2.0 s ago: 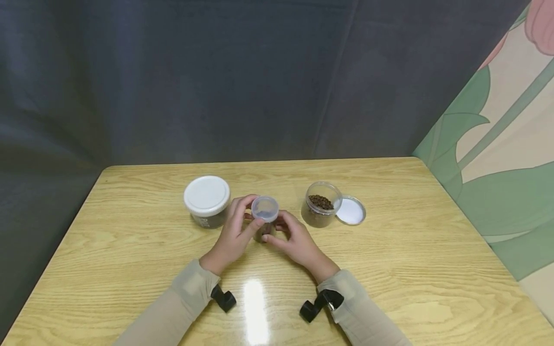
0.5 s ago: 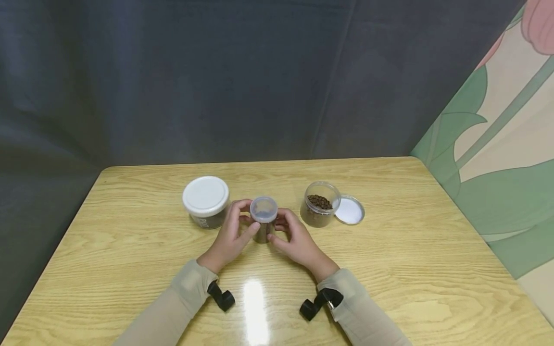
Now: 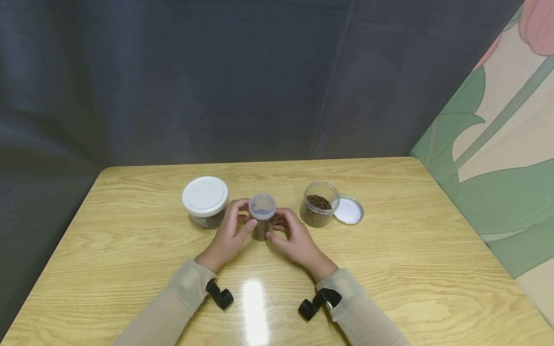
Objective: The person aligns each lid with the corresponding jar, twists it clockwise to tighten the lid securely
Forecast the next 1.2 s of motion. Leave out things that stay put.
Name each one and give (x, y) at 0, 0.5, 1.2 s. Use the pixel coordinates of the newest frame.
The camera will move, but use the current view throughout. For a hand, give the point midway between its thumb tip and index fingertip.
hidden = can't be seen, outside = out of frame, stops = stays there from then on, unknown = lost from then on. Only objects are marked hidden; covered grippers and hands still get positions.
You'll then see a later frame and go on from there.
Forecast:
translucent plastic lid: (262, 206) (261, 201) (257, 190)
narrow clear jar of coffee beans: (262, 224) (261, 219) (257, 208)
right hand: (275, 223) (274, 219) (270, 209)

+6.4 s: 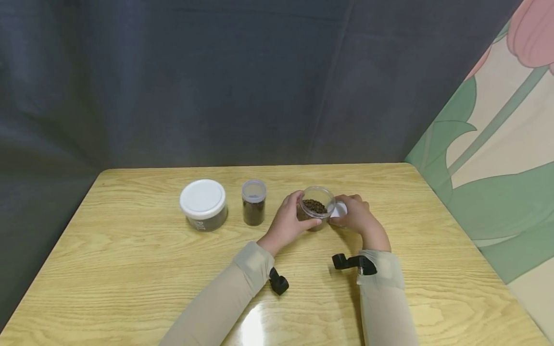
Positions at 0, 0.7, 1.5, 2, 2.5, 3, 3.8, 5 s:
wide clear jar of coffee beans: (315, 208) (311, 213) (303, 224) (298, 228) (297, 230) (298, 230) (296, 231) (295, 243)
gold metal lid with white lining: (339, 211) (340, 210) (340, 207) (336, 202) (329, 191) (331, 197) (315, 210) (300, 221)
left hand: (318, 205) (315, 210) (305, 221) (299, 224) (297, 226) stops
right hand: (338, 209) (340, 207) (342, 199) (340, 192) (334, 183) (341, 192) (325, 221) (307, 232)

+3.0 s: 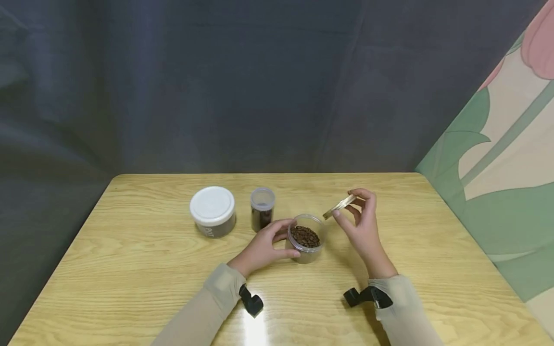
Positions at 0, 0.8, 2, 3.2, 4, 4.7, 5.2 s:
wide clear jar of coffee beans: (306, 238) (304, 239) (303, 251) stops
gold metal lid with white lining: (340, 206) (323, 219) (308, 229) stops
right hand: (350, 201) (334, 230) (315, 241) (317, 230) (315, 231) (315, 232) (319, 226)

